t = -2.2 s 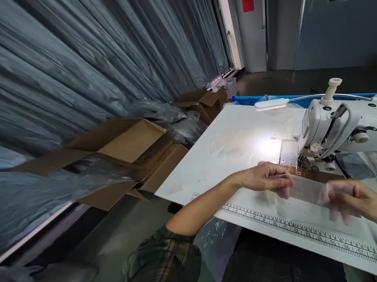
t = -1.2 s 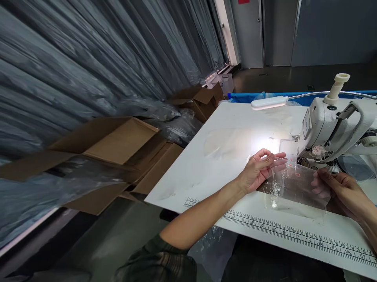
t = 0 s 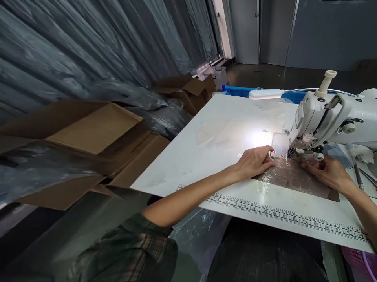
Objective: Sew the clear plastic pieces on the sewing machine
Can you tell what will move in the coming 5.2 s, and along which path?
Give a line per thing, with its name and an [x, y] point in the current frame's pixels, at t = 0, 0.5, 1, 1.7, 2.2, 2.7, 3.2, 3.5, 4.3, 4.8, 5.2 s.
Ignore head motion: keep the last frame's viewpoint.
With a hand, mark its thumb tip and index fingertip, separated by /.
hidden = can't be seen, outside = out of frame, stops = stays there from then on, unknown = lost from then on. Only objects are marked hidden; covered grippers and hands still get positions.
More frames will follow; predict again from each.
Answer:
clear plastic piece: [289, 172] [281, 172] [272, 170] stops
left hand: [274, 163]/[272, 154] [275, 188]/[275, 181] [267, 168]/[269, 155] [263, 160]/[264, 151] [266, 163]/[265, 150] [262, 161]/[265, 150] [261, 159]/[263, 150] [264, 158]/[263, 149] stops
right hand: [301, 163]/[315, 169] [287, 167]/[291, 168] [288, 166]/[284, 162] [292, 169]/[283, 163] [288, 169]/[283, 163] [286, 167]/[280, 158] [296, 170]/[285, 165] [292, 174]/[281, 167] [293, 174]/[282, 170] [296, 174]/[284, 169] [291, 182]/[279, 177]

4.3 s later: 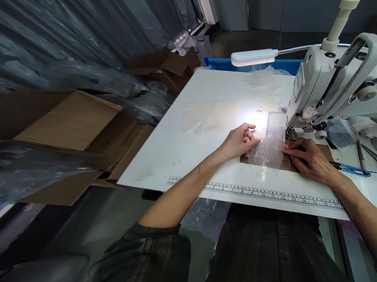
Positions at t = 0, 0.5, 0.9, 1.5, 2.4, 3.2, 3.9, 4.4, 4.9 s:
clear plastic piece: [268, 153] [269, 153] [268, 153] [271, 152] [273, 151] [273, 152] [276, 152] [275, 152] [275, 147]
left hand: [259, 140]/[258, 130] [260, 142]/[259, 131] [259, 141]/[258, 131] [280, 155]/[279, 149] [282, 147]/[285, 135] [282, 147]/[285, 137] [283, 149]/[281, 148] [279, 153]/[281, 148] [282, 146]/[282, 139]
right hand: [291, 156]/[280, 152] [294, 156]/[281, 151] [289, 164]/[277, 160] [290, 165]/[277, 160] [290, 156]/[281, 149] [291, 155]/[280, 149] [293, 155]/[281, 149] [293, 156]/[281, 149] [292, 154]/[283, 144]

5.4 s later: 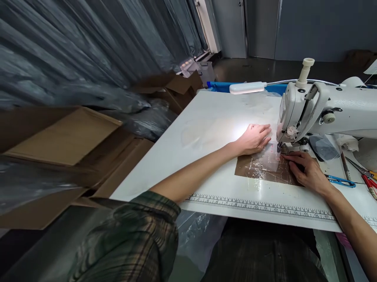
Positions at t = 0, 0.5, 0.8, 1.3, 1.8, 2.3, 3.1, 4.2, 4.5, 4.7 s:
clear plastic piece: [268, 154] [268, 153] [267, 153] [265, 152] [268, 151] [268, 152] [268, 149] [266, 141] stops
left hand: [269, 139]/[269, 137] [270, 169]/[272, 165] [272, 167]/[272, 166] [272, 162]/[272, 165] [273, 165]/[273, 168] [271, 172]/[272, 171] [271, 169]/[274, 164] [271, 168]/[275, 155] [272, 168]/[275, 151] [273, 168]/[275, 149]
right hand: [289, 163]/[280, 156] [290, 161]/[282, 159] [291, 156]/[284, 158] [277, 168]/[275, 168] [291, 155]/[286, 155] [283, 166]/[275, 163] [283, 163]/[276, 157] [282, 162]/[277, 155] [291, 155]/[287, 156] [294, 149]/[290, 155]

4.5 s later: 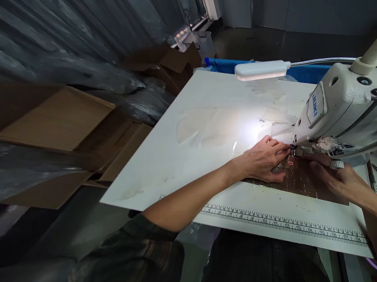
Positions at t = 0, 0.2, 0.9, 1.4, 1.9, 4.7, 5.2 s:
left hand: [285, 174]/[288, 152] [286, 174]/[288, 151] [285, 159]/[294, 131] [287, 156]/[287, 147] [284, 154]/[289, 145] [286, 156]/[290, 142] [276, 142]/[280, 120]
right hand: [311, 163]/[303, 160] [313, 154]/[306, 158] [309, 162]/[302, 158] [308, 166]/[302, 157] [307, 166]/[300, 156] unknown

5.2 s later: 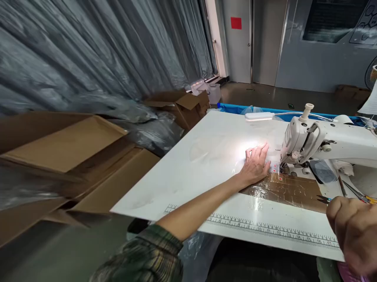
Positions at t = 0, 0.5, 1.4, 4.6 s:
clear plastic piece: [265, 158] [268, 146] [262, 153] hidden
left hand: [268, 162]/[270, 146] [274, 133]/[269, 138] [274, 147]/[272, 140] outside
right hand: [376, 258]/[328, 263] [295, 180]/[289, 185] [294, 188]/[289, 186] outside

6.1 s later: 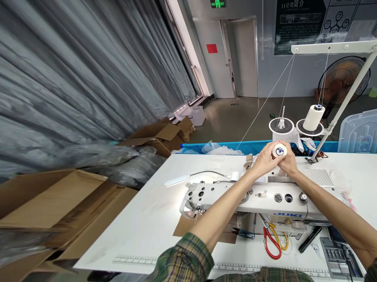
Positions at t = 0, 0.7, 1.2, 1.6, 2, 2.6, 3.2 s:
white thread cone: [279, 151] [287, 97] [282, 117] stops
white thread cone: [313, 118] [313, 118] [313, 118] [312, 114] [298, 129] [290, 142] [293, 141]
left hand: [283, 156]/[280, 143] [258, 160]/[255, 150] [262, 162]/[261, 153] [263, 163]/[264, 156] [265, 165]/[267, 161] stops
right hand: [272, 154]/[276, 143] [275, 106]/[286, 91] [289, 111]/[292, 109] [307, 109]/[316, 107] [290, 129]/[301, 120] [281, 144]/[286, 133] [283, 142]/[288, 132]

